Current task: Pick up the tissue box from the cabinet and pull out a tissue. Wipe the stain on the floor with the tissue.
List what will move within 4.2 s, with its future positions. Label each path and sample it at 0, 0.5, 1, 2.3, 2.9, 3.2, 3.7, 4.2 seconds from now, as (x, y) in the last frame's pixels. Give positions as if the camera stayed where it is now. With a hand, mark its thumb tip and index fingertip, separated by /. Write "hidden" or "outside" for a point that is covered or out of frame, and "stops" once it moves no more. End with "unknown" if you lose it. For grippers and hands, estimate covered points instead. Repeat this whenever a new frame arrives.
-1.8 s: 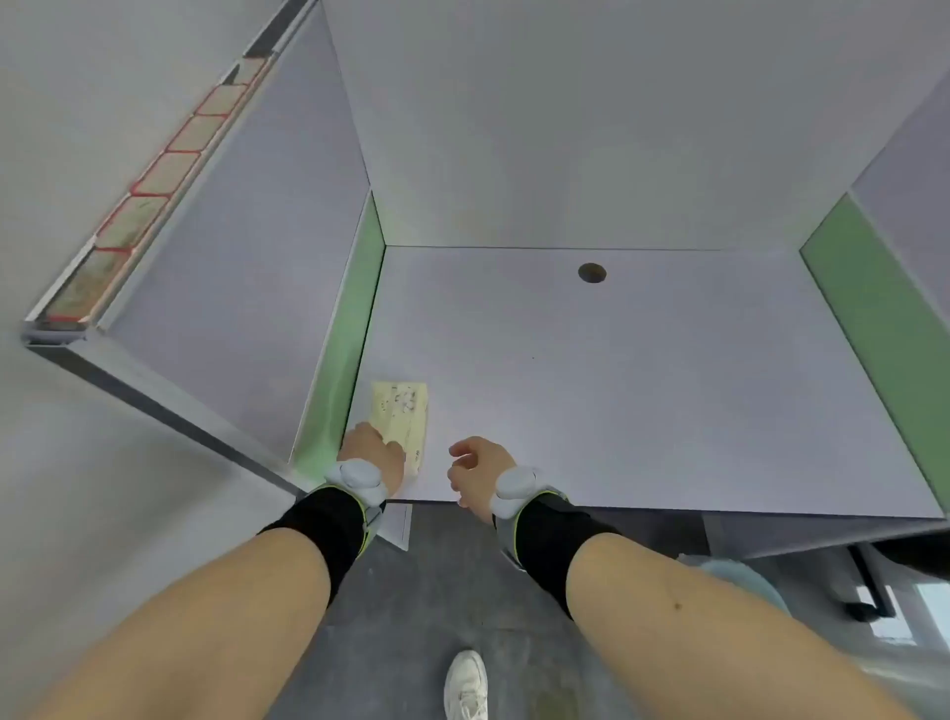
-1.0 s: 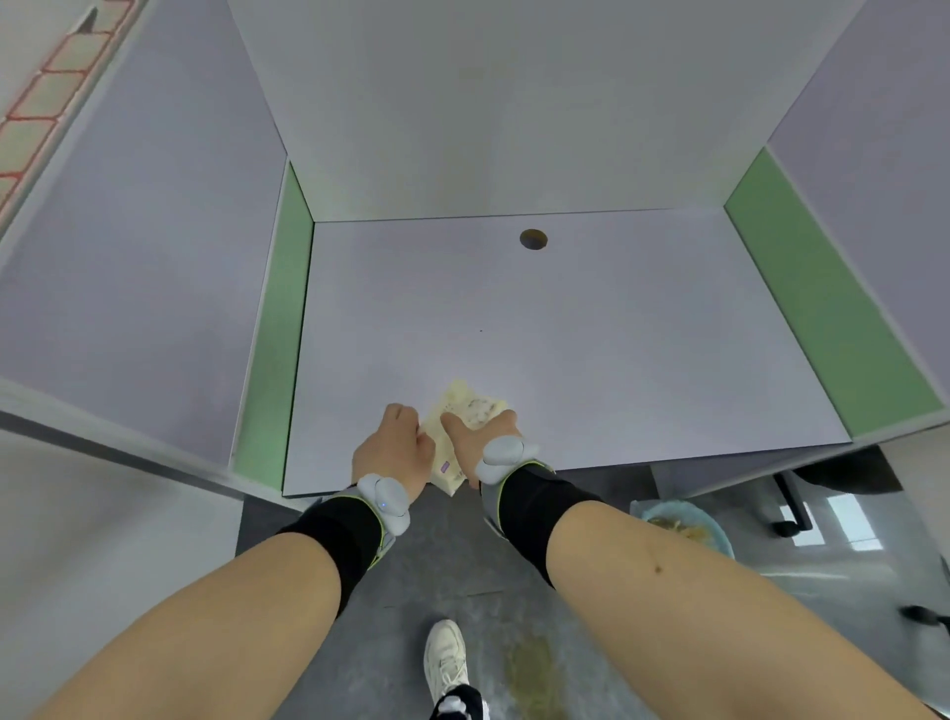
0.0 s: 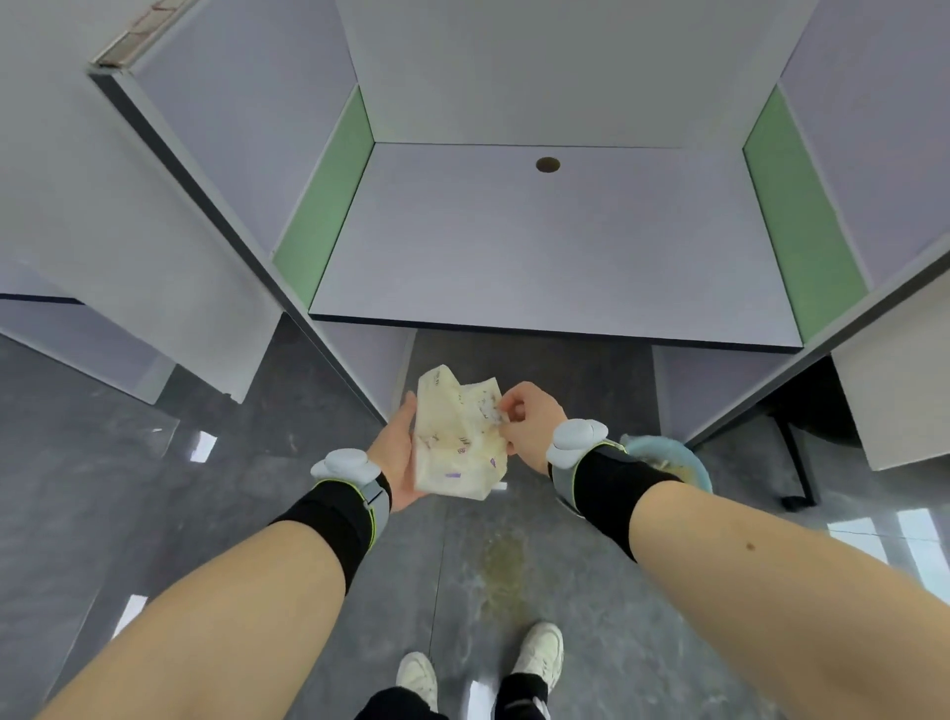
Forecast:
yellow soft tissue pack: (457, 436) (429, 517) (445, 530) (459, 525) (450, 526) (440, 521) (459, 520) (460, 521)
white tissue sheet: hidden hidden hidden (488, 524) (491, 522) (514, 527) (532, 574) (512, 603)
left hand: (419, 394)/(464, 416) (403, 485)/(419, 503) (420, 501)/(430, 518) (444, 509)/(448, 519) (436, 512)/(438, 522) (427, 510)/(425, 517) (444, 507)/(442, 515) (446, 510)/(445, 516)
right hand: (506, 425)/(498, 413) (447, 513)/(436, 511) (473, 543)/(469, 543) (496, 507)/(491, 517) (500, 519)/(496, 509) (525, 530)/(520, 525) (519, 587)/(519, 566) (503, 622)/(494, 600)

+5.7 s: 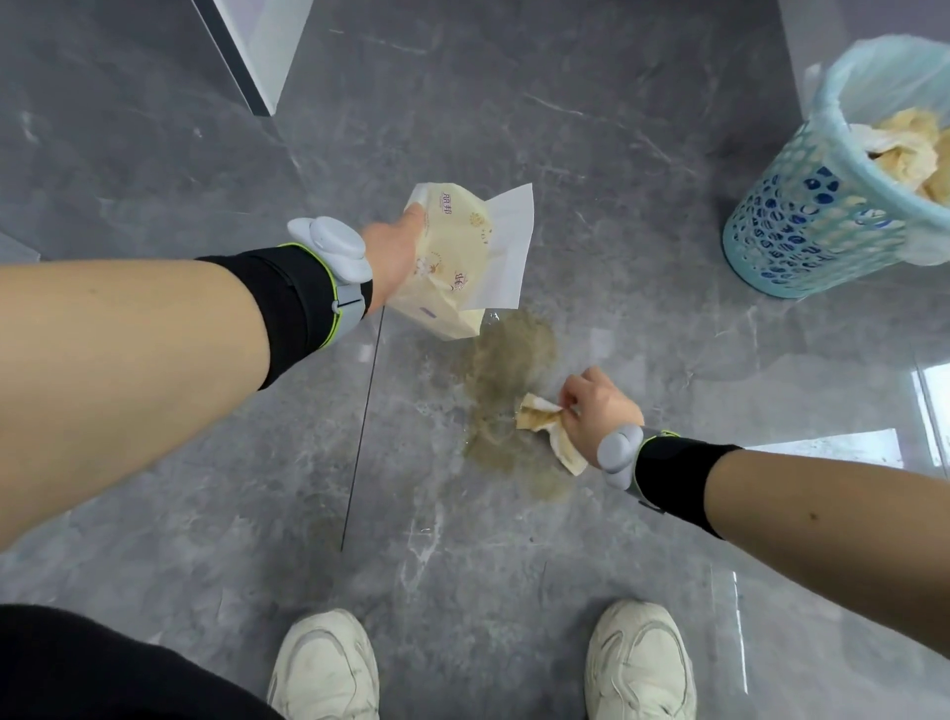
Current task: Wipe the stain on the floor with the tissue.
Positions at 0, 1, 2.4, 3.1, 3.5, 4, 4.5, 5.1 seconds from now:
yellow soft tissue pack: (447, 260) (443, 259) (393, 254) (413, 247) (414, 248) (422, 254) stops
white tissue sheet: (549, 428) (485, 491) (477, 353) (508, 361) (509, 354) (532, 321) (488, 396) (518, 326)
white tissue sheet: (509, 248) (506, 247) (445, 229) (470, 223) (470, 225) (479, 235) stops
left hand: (419, 203)/(408, 246) (416, 201)/(410, 248) (358, 199)/(367, 251) (381, 181)/(382, 235) (377, 186)/(377, 237) (390, 197)/(391, 247) stops
right hand: (565, 406)/(564, 409) (533, 486)/(487, 471) (505, 358)/(484, 348) (522, 336)/(516, 328) (516, 346)/(513, 343) (549, 341)/(540, 335) (516, 403)/(505, 400) (531, 333)/(523, 335)

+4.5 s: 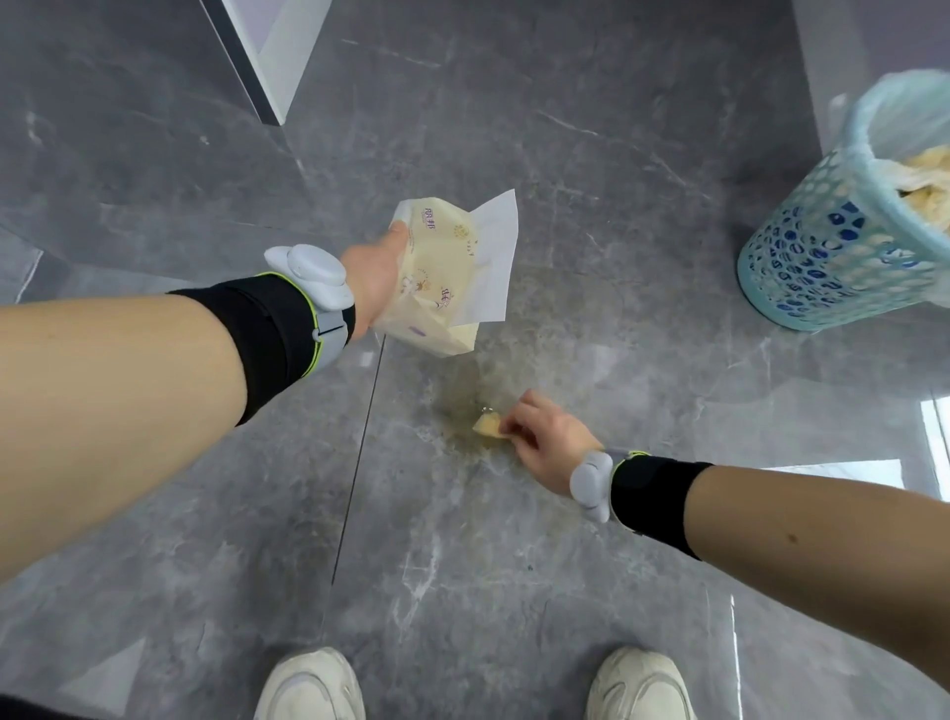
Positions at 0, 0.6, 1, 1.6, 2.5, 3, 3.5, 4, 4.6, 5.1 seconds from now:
yellow soft tissue pack: (433, 275) (431, 277) (412, 276) (432, 270) (441, 272) (455, 270) (454, 272) (402, 266) (449, 266) (448, 266)
white tissue sheet: (491, 426) (524, 352) (447, 386) (441, 439) (534, 369) (504, 483) (491, 436) (475, 351) (449, 545) (554, 417)
white tissue sheet: (493, 257) (487, 258) (469, 256) (495, 251) (505, 253) (521, 254) (519, 254) (463, 244) (513, 250) (510, 249)
left hand: (403, 219)/(400, 264) (401, 223)/(400, 268) (377, 225)/(383, 271) (403, 212)/(398, 257) (413, 211)/(410, 258) (432, 211)/(424, 257) (431, 212)/(429, 259) (373, 205)/(377, 257) (427, 206)/(421, 257) (424, 208)/(419, 256)
right hand: (520, 434)/(508, 430) (537, 359)/(528, 360) (484, 387)/(456, 392) (479, 444)/(453, 439) (553, 375)/(547, 377) (533, 487)/(520, 488) (515, 450)/(503, 443) (499, 375)/(481, 362) (493, 554)/(459, 548) (576, 438)/(570, 430)

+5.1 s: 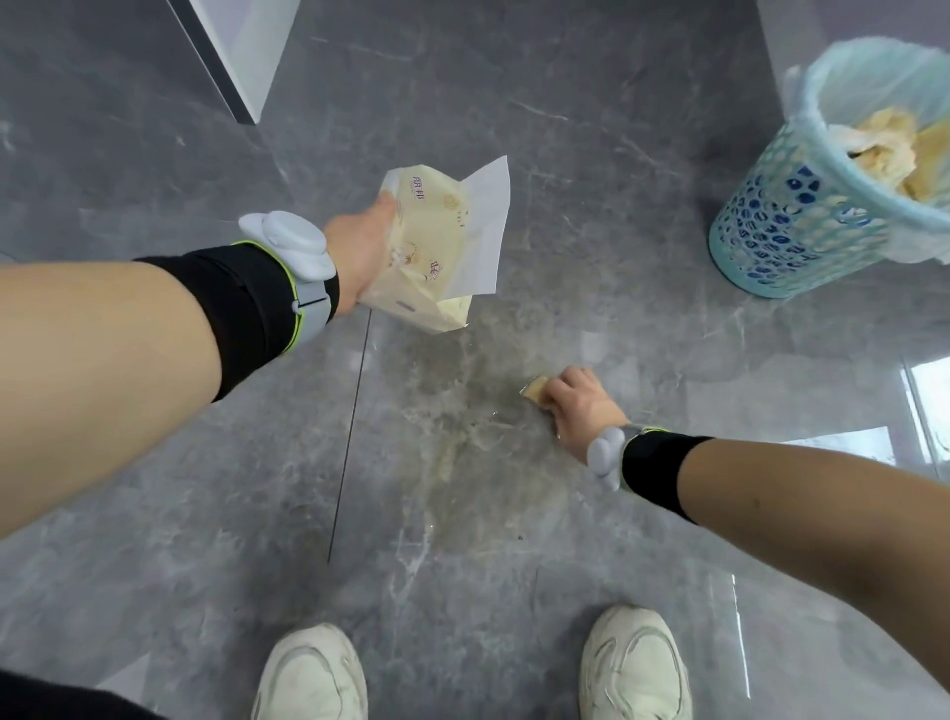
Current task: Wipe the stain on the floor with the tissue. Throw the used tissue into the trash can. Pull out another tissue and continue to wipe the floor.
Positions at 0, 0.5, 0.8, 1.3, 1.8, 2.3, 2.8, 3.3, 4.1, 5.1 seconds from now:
yellow soft tissue pack: (423, 246) (435, 248) (428, 247) (406, 248) (478, 239) (505, 256) (489, 243) (436, 216) (416, 240) (432, 253)
white tissue sheet: (537, 392) (519, 506) (575, 363) (414, 482) (572, 382) (918, 123) hidden hidden hidden hidden
white tissue sheet: (482, 227) (496, 228) (489, 228) (468, 226) (541, 230) (563, 254) (559, 228) (539, 158) (556, 384) (551, 387)
left hand: (395, 189)/(395, 238) (408, 190)/(409, 237) (400, 187)/(400, 236) (374, 185)/(379, 236) (453, 172)/(441, 231) (491, 190)/(486, 242) (457, 176)/(450, 231) (397, 159)/(393, 213) (371, 188)/(377, 231) (390, 196)/(393, 239)
right hand: (560, 411)/(553, 404) (552, 502)/(532, 496) (587, 382)/(581, 375) (442, 482)/(430, 479) (593, 388)/(577, 385) outside (552, 197)/(544, 247) (581, 157)/(569, 133) (545, 438)/(539, 399) (530, 404)/(530, 392)

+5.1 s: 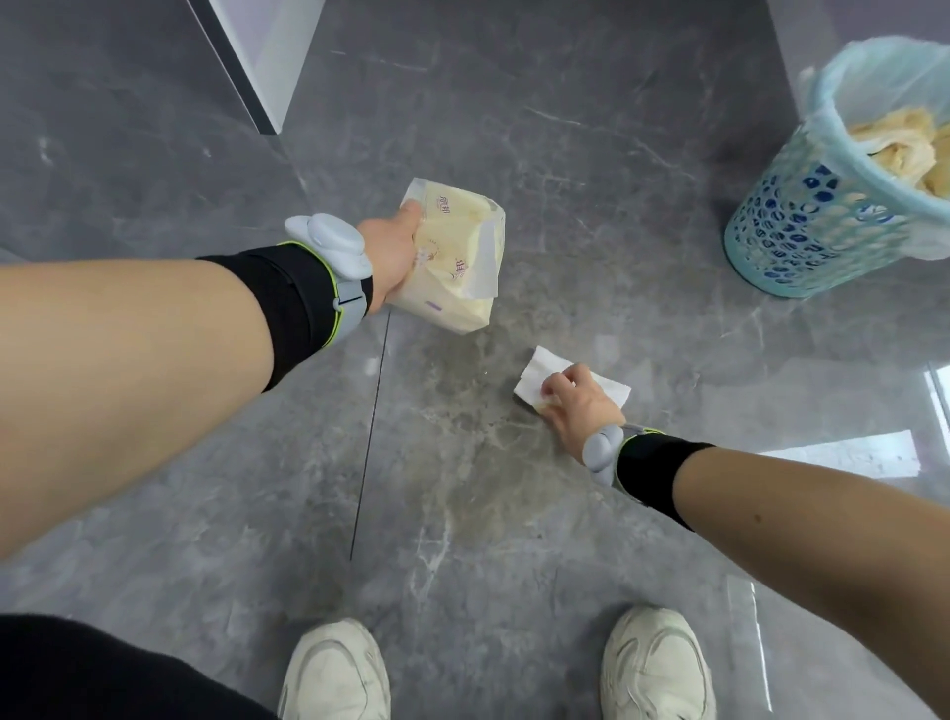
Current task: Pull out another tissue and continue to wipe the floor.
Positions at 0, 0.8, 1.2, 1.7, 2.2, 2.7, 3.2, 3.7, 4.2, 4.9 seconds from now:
yellow soft tissue pack: (451, 254) (440, 245) (409, 245) (386, 251) (385, 258) (413, 235) (436, 228) (438, 233) (426, 240) (398, 270)
white tissue sheet: (568, 386) (441, 541) (433, 494) (457, 287) (465, 314) (484, 445) (532, 442) (502, 457) (478, 522) (506, 281)
left hand: (412, 199)/(414, 241) (397, 192)/(406, 235) (366, 197)/(377, 240) (341, 202)/(350, 251) (343, 216)/(353, 256) (370, 184)/(375, 230) (392, 168)/(396, 216) (396, 175)/(402, 218) (385, 185)/(391, 227) (361, 225)/(373, 260)
right hand: (547, 403)/(548, 391) (478, 561)/(439, 551) (458, 513)/(433, 508) (463, 300)/(447, 301) (481, 306)/(466, 310) (504, 440)/(482, 440) (544, 416)/(526, 419) (525, 452)/(515, 446) (501, 524)/(492, 520) (513, 282)/(511, 283)

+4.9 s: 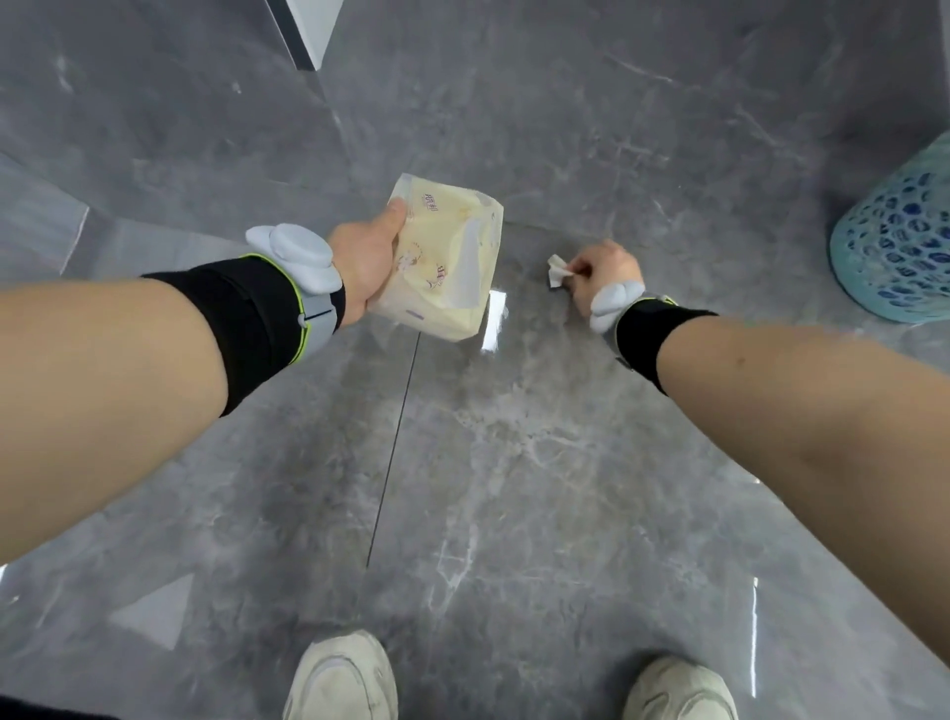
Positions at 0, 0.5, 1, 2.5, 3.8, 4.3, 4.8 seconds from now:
yellow soft tissue pack: (442, 257) (450, 251) (515, 220) (519, 234) (456, 215) (432, 217) (441, 220)
white tissue sheet: (561, 272) (575, 339) (562, 530) (635, 417) (509, 286) (588, 238) (448, 318)
left hand: (404, 200)/(414, 243) (415, 192)/(420, 238) (480, 145)/(473, 201) (488, 164)/(481, 213) (417, 162)/(425, 206) (385, 156)/(401, 214) (403, 162)/(404, 204)
right hand: (569, 275)/(566, 274) (595, 352)/(591, 347) (588, 522)/(579, 521) (648, 439)/(639, 429) (522, 319)/(502, 304) (586, 259)/(579, 238) (475, 350)/(448, 330)

